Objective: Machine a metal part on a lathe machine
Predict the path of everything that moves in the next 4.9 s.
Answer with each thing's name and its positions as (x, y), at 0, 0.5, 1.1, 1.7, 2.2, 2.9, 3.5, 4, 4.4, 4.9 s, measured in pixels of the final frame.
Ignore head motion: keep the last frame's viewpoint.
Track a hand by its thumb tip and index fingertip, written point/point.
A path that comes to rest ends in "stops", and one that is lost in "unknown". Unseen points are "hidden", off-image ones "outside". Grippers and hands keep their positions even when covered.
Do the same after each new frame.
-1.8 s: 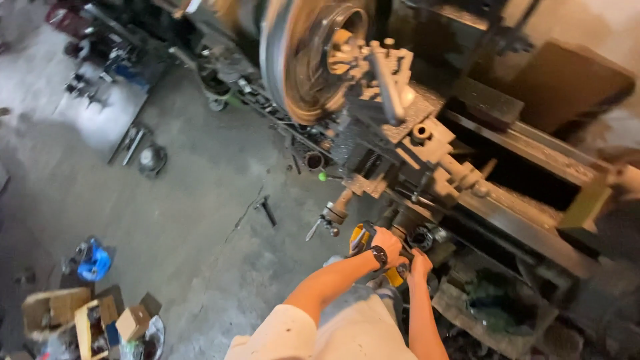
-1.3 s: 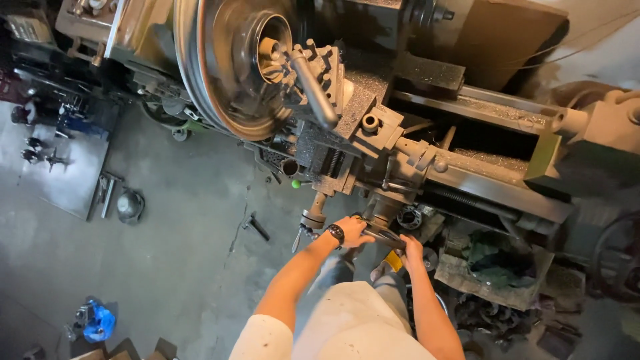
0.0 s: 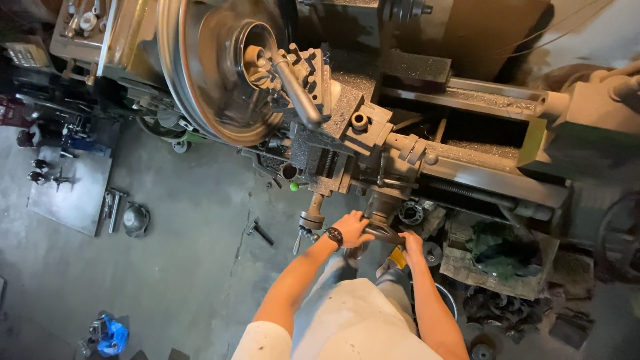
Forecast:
left hand: (374, 239)/(364, 224) (380, 240)/(367, 224) (391, 236)/(379, 226) (395, 248)/(388, 235) (312, 231)/(295, 217) (315, 240)/(312, 216) (337, 237)/(315, 211) (378, 219)/(357, 232) (367, 219)/(349, 230) (365, 222)/(359, 230)
right hand: (396, 233)/(401, 230) (400, 227)/(406, 231) (395, 225)/(403, 230) (401, 233)/(406, 235) (398, 231)/(402, 233) (403, 233)/(398, 231) (397, 241)/(402, 247) (380, 236)/(393, 248) (369, 234)/(390, 234) (395, 241)/(399, 235)

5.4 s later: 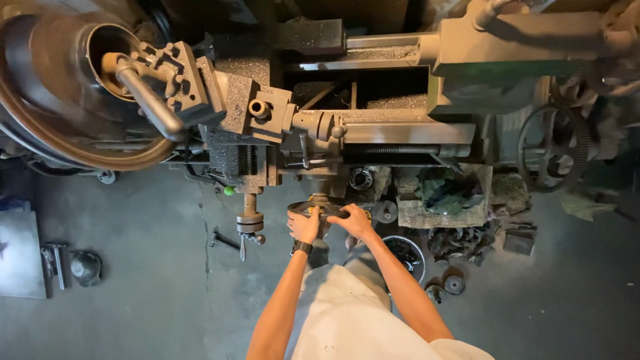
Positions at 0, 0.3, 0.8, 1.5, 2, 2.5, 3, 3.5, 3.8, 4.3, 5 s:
left hand: (317, 207)/(289, 212) (312, 209)/(287, 211) (304, 208)/(291, 210) (329, 203)/(311, 218) (314, 206)/(309, 211) (306, 205)/(299, 210) (334, 202)/(315, 216) (317, 206)/(314, 212) (311, 206)/(307, 210) (318, 206)/(312, 215) (314, 205)/(309, 210)

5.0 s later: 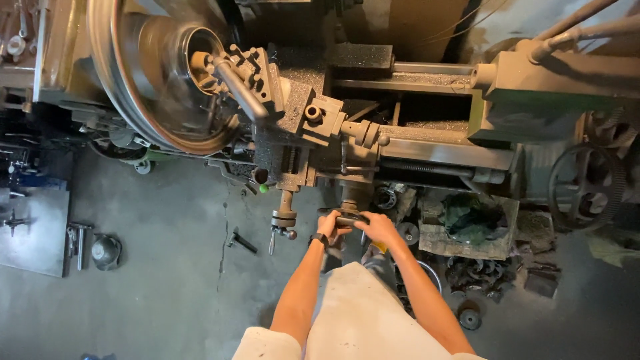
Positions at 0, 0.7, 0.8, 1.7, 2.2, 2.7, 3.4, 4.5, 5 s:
left hand: (342, 212)/(335, 218) (333, 208)/(328, 220) (346, 210)/(343, 222) (339, 212)/(333, 217) (336, 209)/(331, 218) (349, 213)/(345, 221) (337, 211)/(332, 216) (335, 211)/(319, 213) (331, 210)/(322, 214)
right hand: (353, 223)/(360, 216) (350, 222)/(363, 226) (347, 223)/(361, 227) (356, 225)/(363, 220) (347, 225)/(361, 228) (338, 220)/(357, 219) (353, 224)/(364, 224) (336, 223)/(352, 218) (355, 222)/(370, 216)

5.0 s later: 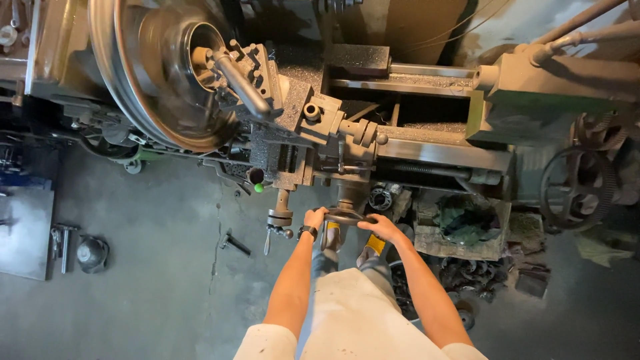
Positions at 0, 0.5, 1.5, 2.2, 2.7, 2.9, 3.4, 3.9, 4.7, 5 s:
left hand: (329, 211)/(320, 215) (335, 211)/(313, 217) (329, 212)/(321, 217) (349, 210)/(338, 221) (338, 213)/(331, 218) (333, 212)/(327, 217) (322, 209)/(318, 218) (287, 224)/(279, 215) (289, 240)/(274, 225) (291, 241)/(273, 225)
right hand: (354, 223)/(368, 217) (344, 223)/(364, 222) (352, 227)/(362, 222) (338, 224)/(353, 224) (344, 223)/(358, 212) (351, 223)/(362, 219) (341, 221)/(357, 223) (335, 220)/(356, 222) (346, 213)/(363, 218) (362, 220)/(365, 218)

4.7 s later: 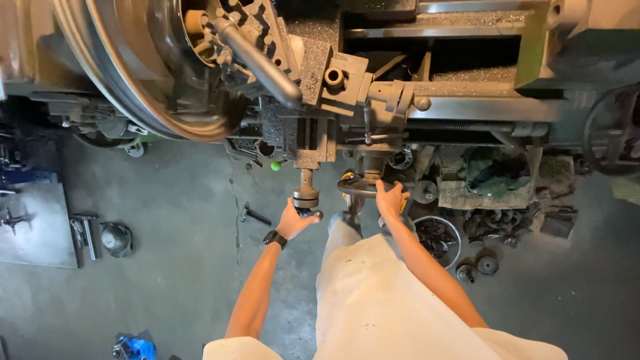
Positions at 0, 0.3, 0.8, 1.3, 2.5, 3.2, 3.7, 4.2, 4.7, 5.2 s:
left hand: (321, 219)/(301, 203) (322, 219)/(299, 202) (368, 202)/(361, 187) (383, 198)/(366, 194) (379, 197)/(358, 188) (395, 196)/(373, 185) (398, 199)/(382, 183) (378, 194)/(366, 186) (391, 196)/(372, 189) (398, 195)/(379, 185)
right hand: (376, 182)/(393, 184) (391, 186)/(394, 183) (395, 186)/(397, 180) (398, 180)/(401, 184) (395, 178)/(397, 176) (398, 176)/(400, 182) (397, 177)/(398, 175) (394, 179)/(397, 178) (401, 175)/(404, 183) (391, 183)/(398, 186)

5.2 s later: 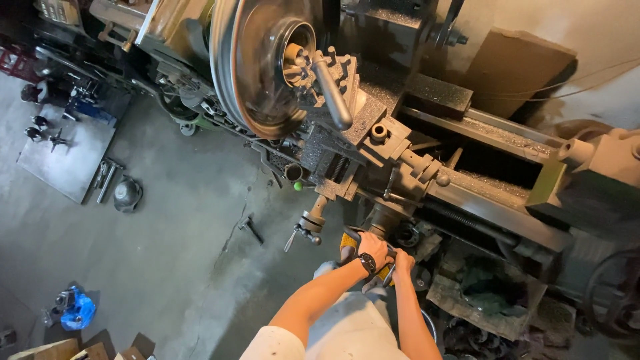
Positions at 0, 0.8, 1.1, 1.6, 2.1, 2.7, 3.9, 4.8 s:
left hand: (392, 260)/(379, 244) (380, 252)/(363, 243) (386, 256)/(369, 245) (391, 263)/(378, 250) (374, 251)/(368, 235) (385, 260)/(374, 241) (375, 251)/(361, 241) (390, 260)/(370, 246)
right hand: (391, 248)/(395, 254) (396, 248)/(400, 254) (400, 249)/(404, 256) (393, 249)/(398, 250) (391, 265)/(389, 252) (396, 245)/(403, 253) (393, 249)/(401, 252) (390, 246)/(393, 244)

